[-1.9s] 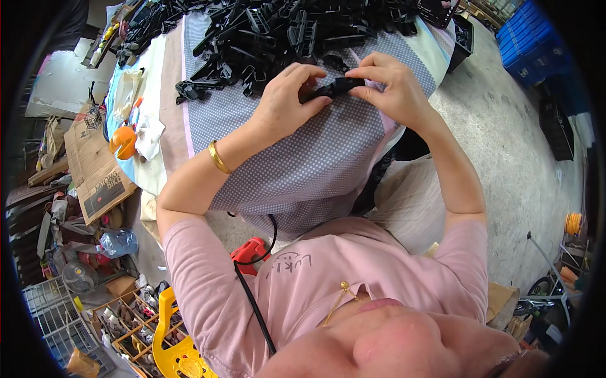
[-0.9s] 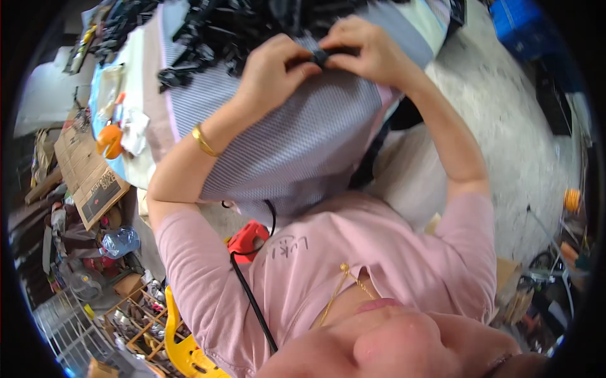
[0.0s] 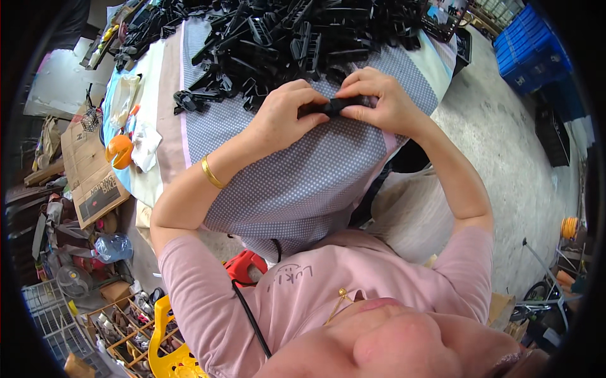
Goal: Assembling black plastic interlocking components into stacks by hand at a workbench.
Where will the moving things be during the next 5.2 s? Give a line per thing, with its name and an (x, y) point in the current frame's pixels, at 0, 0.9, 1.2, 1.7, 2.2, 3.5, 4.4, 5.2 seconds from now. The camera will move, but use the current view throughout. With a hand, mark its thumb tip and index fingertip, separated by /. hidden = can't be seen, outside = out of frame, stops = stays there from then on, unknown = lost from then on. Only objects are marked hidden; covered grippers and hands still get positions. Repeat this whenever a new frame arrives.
black plastic clip: (335, 107) (347, 169) stops
black plastic clip: hidden (306, 57) (328, 106) (324, 115) (339, 155) stops
black plastic clip: hidden hidden hidden hidden hidden (327, 101) (340, 135) (340, 135)
black plastic clip: hidden hidden hidden hidden hidden (320, 83) (320, 83) (333, 110)
small black plastic cap: hidden (348, 99) (362, 79) (342, 112) hidden hidden hidden hidden
left hand: (325, 118)/(323, 102) (301, 78)/(303, 63) (318, 120)/(325, 101) (309, 128)/(307, 115) (319, 109)/(315, 94) (317, 117)/(318, 101) (312, 96)/(310, 74) (321, 123)/(323, 108)
right hand: (350, 110)/(340, 93) (352, 110)/(346, 93) (361, 96)/(358, 76) (353, 120)/(343, 101) (362, 105)/(355, 91) (353, 105)/(345, 88) (375, 64)/(380, 48) (366, 100)/(361, 83)

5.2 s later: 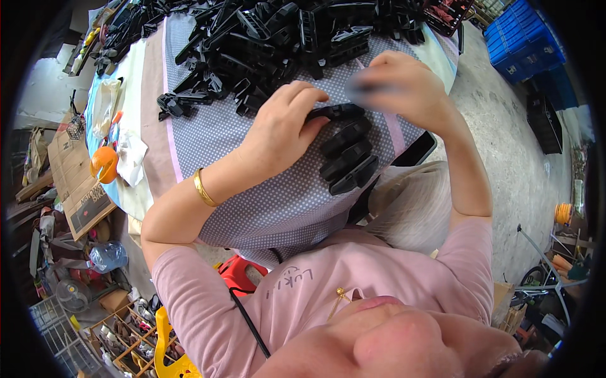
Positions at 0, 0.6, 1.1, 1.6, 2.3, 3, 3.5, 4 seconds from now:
black plastic clip: (336, 112) (340, 110) (348, 118) stops
black plastic clip: hidden hidden hidden (318, 92) (311, 99) (321, 99) (326, 98) (341, 117)
small black plastic cap: hidden hidden hidden hidden (414, 38) (366, 69) (336, 95) hidden
left hand: (324, 126)/(326, 110) (324, 119)/(321, 108) (329, 114)/(326, 98) (317, 106)/(318, 72) (298, 104)/(310, 84) (313, 110)/(307, 94) (317, 109)/(312, 97) (328, 119)/(325, 104)
right hand: (371, 100)/(366, 81) (355, 117)/(347, 98) (373, 40)/(369, 28) (391, 45)/(395, 32) (421, 31)/(422, 24) (373, 80)/(365, 62) (345, 100)/(338, 85) (374, 59)/(370, 48)

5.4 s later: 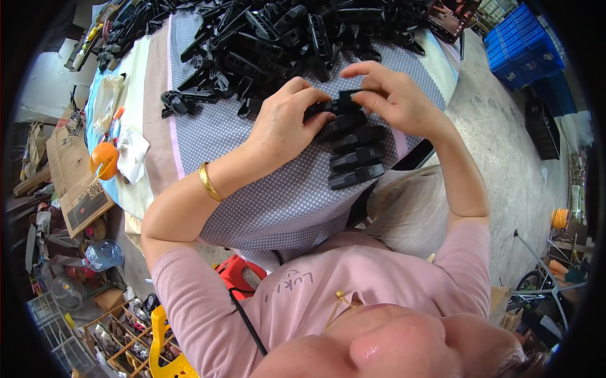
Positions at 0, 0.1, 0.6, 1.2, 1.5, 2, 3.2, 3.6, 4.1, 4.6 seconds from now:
black plastic clip: (329, 106) (332, 105) (333, 105) (349, 117) stops
black plastic clip: hidden hidden hidden hidden hidden (339, 98) (329, 105) (330, 103) (334, 107) (338, 121)
small black plastic cap: hidden hidden hidden hidden hidden hidden (367, 72) (347, 97) (340, 105) hidden
left hand: (325, 116)/(323, 102) (325, 116)/(322, 102) (325, 114)/(320, 104) (339, 124)/(335, 113) (322, 99)/(323, 70) (322, 113)/(324, 83) (324, 115)/(320, 98) (320, 113)/(310, 102) (326, 117)/(319, 108) (249, 52)/(247, 31)
right hand: (360, 95)/(349, 75) (353, 108)/(341, 92) (366, 104)/(357, 88) (318, 43)/(322, 12) (346, 35)/(341, 18) (364, 59)/(362, 39) (371, 79)/(368, 62) (365, 104)/(355, 88) (353, 110)/(343, 97) (344, 88)/(330, 74)

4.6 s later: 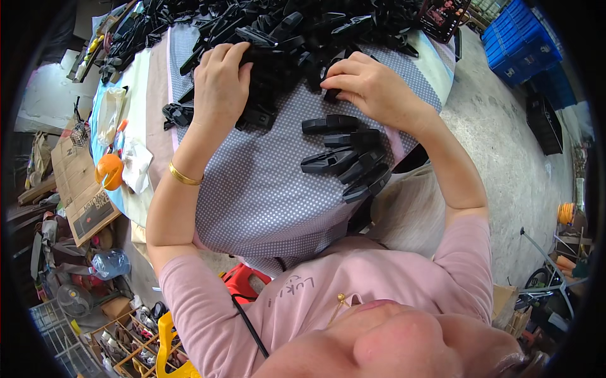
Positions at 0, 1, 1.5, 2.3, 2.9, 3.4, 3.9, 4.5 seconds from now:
black plastic clip: hidden (325, 106) (324, 106) (329, 110) (350, 160) stops
black plastic clip: hidden hidden hidden hidden (264, 60) (329, 111) (310, 125) (315, 115)
small black plastic cap: (331, 93) (342, 101) (359, 89) (339, 107) hidden hidden hidden hidden
small black plastic cap: hidden hidden hidden hidden (353, 64) (344, 101) (354, 136) (339, 113)
left hand: (245, 65)/(243, 44) (313, 119)/(312, 103) (313, 116)/(307, 107) (319, 121)/(317, 109) (265, 69)/(262, 52) (319, 130)/(319, 115) (318, 131)/(317, 112) (311, 122)/(305, 104)
right hand: (340, 96)/(325, 82) (354, 106)/(348, 90) (369, 98)/(362, 83) (350, 115)/(346, 98) (359, 73)/(358, 54) (351, 107)/(341, 89) (365, 142)/(354, 125) (351, 121)/(342, 102)

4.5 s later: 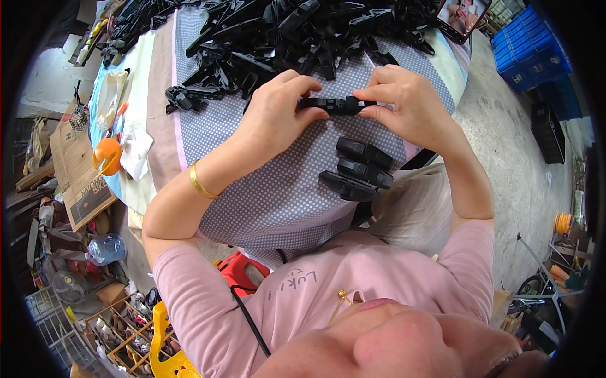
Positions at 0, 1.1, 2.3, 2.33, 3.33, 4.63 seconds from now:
black plastic clip: (331, 105) (342, 131) stops
black plastic clip: hidden (317, 80) (339, 100) (340, 99) (347, 115) (345, 137)
small black plastic cap: hidden (364, 73) (360, 96) (358, 97) hidden hidden
left hand: (324, 111)/(318, 92) (302, 90)/(301, 83) (327, 107)/(324, 94) (328, 107)/(325, 94) (322, 118)/(333, 108) (317, 98)/(328, 81)
right hand: (365, 113)/(357, 93) (380, 82)/(380, 72) (374, 106)/(373, 89) (373, 105)/(372, 88) (371, 69)/(362, 48) (385, 93)/(380, 78)

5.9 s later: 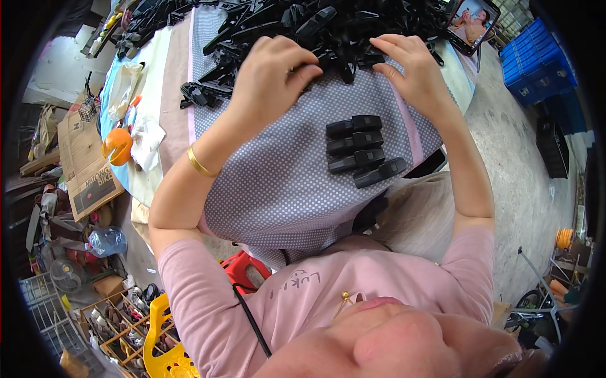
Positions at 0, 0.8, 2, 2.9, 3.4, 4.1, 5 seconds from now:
black plastic clip: hidden hidden hidden hidden (290, 39) (342, 94) (337, 100)
left hand: (319, 71)/(311, 62) (313, 81)/(328, 49) (338, 104)/(334, 90) (292, 46)/(289, 30) (282, 55)/(274, 40) (336, 110)/(341, 80) (328, 99)/(336, 86)
right hand: (377, 68)/(372, 47) (359, 106)/(353, 87) (369, 98)/(365, 81) (345, 80)/(353, 59) (367, 68)/(363, 52) (383, 137)/(373, 116) (376, 130)/(366, 108)

